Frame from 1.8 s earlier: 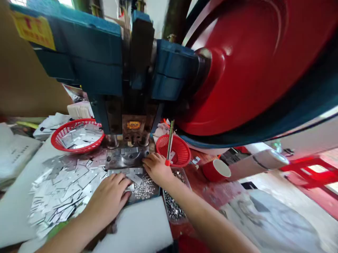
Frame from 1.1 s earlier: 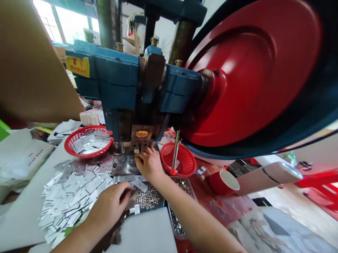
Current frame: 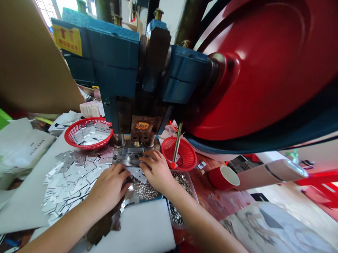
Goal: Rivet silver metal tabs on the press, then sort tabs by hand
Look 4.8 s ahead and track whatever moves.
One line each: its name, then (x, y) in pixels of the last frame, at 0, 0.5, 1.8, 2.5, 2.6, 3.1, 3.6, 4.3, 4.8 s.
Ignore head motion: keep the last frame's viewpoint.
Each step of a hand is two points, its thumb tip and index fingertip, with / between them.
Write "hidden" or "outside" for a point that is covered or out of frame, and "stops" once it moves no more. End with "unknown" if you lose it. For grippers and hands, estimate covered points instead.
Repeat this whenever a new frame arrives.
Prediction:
narrow metal strip: hidden (133, 164) (131, 147) (130, 148) (130, 148) (132, 147) (132, 146) (134, 145) hidden
left hand: (128, 181)/(130, 177) (127, 173)/(133, 164) (133, 147)/(134, 146) (130, 149)/(129, 145) (130, 148)/(129, 144) (134, 145)/(134, 144) (133, 146)/(134, 144) (134, 146)/(135, 145) (120, 159)/(122, 158)
right hand: (141, 163)/(138, 159) (144, 161)/(140, 159) (145, 152)/(136, 148) (142, 152)/(134, 149) (141, 153)/(133, 149) (145, 153)/(136, 148) (142, 154)/(135, 150) (147, 150)/(139, 146) (179, 166)/(170, 161)

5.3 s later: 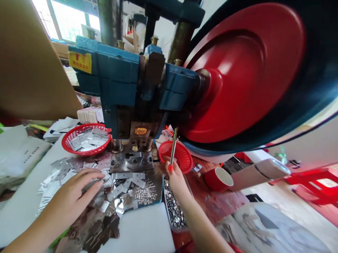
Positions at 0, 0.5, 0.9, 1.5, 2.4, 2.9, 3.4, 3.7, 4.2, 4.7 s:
silver metal tab: hidden hidden (121, 176) (120, 178) (133, 152) (134, 150) (133, 155) stops
left hand: (100, 183)/(104, 176) (118, 193)/(115, 189) (111, 186)/(110, 186) (111, 180)/(113, 173) (131, 153)/(131, 152) (131, 151)/(132, 147) (127, 185)/(128, 189) (128, 196)/(126, 196) (122, 188)/(128, 178) (121, 174)/(122, 169)
right hand: (166, 160)/(161, 157) (159, 148)/(159, 150) (138, 187)/(137, 190) (139, 183)/(139, 186) (138, 153)/(135, 151) (140, 152)/(137, 146) (151, 170)/(146, 170) (151, 170)/(146, 171) (143, 167)/(144, 170) (136, 152)/(135, 155)

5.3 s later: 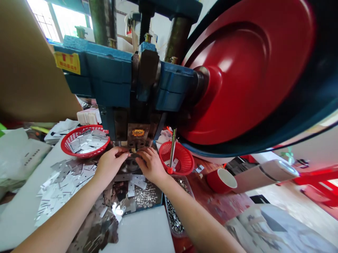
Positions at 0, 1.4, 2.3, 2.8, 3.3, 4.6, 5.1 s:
silver metal tab: (133, 155) (135, 155) (141, 154) hidden hidden hidden hidden
silver metal tab: hidden hidden hidden hidden (130, 180) (134, 152) (133, 157)
left hand: (129, 152)/(128, 152) (128, 151)/(130, 150) (112, 189)/(113, 189) (136, 184)/(137, 181) (127, 185)/(122, 187) (132, 154)/(136, 149) (129, 154)/(130, 147)
right hand: (136, 158)/(134, 154) (141, 160)/(139, 155) (138, 154)/(139, 154) (174, 162)/(172, 159) (151, 179)/(148, 182) (138, 154)/(135, 149) (146, 162)/(144, 163)

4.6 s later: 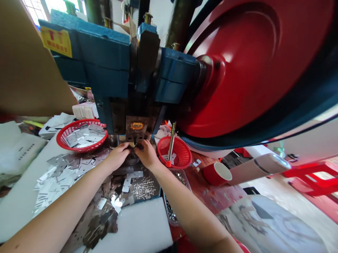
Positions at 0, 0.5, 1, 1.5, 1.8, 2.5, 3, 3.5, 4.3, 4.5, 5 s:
left hand: (130, 148)/(134, 144) (127, 148)/(128, 141) (121, 189)/(123, 188) (120, 191)/(122, 188) (121, 189)/(122, 186) (115, 180)/(118, 176) (113, 185)/(117, 179) (113, 187)/(117, 181) (114, 154)/(117, 152) (117, 152)/(119, 150) (116, 152)/(118, 150)
right hand: (136, 148)/(133, 144) (144, 157)/(142, 157) (144, 163)/(144, 165) (145, 163)/(145, 164) (147, 162)/(146, 164) (148, 160)/(146, 162) (149, 159)/(148, 162) (149, 164)/(148, 166) (137, 153)/(134, 153) stops

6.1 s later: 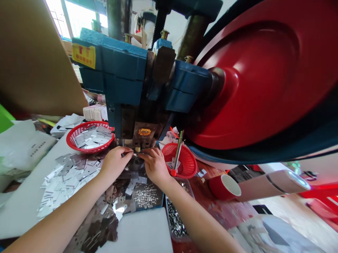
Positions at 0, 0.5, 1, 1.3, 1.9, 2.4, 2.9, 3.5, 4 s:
narrow metal strip: (130, 153) (129, 154) (131, 158) (130, 159) (125, 163) (128, 156) (130, 153) stops
left hand: (132, 152)/(133, 152) (129, 152)/(129, 153) (125, 155)/(125, 155) (123, 156)/(123, 156) (122, 160)/(124, 160) (127, 153)/(128, 153) (129, 150)/(129, 150) (132, 152)/(132, 153) (133, 151)/(135, 150)
right hand: (146, 159)/(137, 154) (145, 158)/(136, 153) (138, 165)/(136, 164) (140, 163)/(138, 162) (140, 155)/(138, 155) (135, 162)/(134, 157) (136, 162)/(134, 156) (139, 161)/(137, 155) (136, 163)/(136, 155)

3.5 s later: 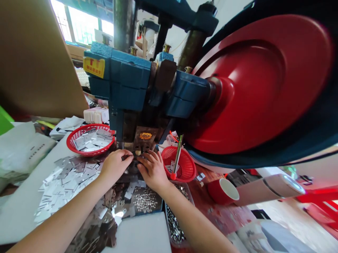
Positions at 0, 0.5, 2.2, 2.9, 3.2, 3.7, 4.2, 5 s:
silver metal tab: (135, 157) (135, 157) (144, 153) hidden hidden hidden hidden hidden
silver metal tab: hidden hidden hidden hidden hidden (102, 169) (126, 168) (136, 155)
left hand: (132, 156)/(132, 156) (132, 155)/(134, 153) (74, 198)/(75, 194) (97, 179)/(93, 175) (97, 177)/(95, 174) (100, 173)/(104, 159) (125, 165)/(125, 159) (134, 156)/(134, 154)
right hand: (139, 165)/(136, 158) (136, 166)/(135, 159) (143, 158)/(144, 153) (154, 183)/(150, 184) (149, 185)/(147, 188) (140, 160)/(138, 161) (144, 162)/(138, 161) (141, 158)/(140, 158)

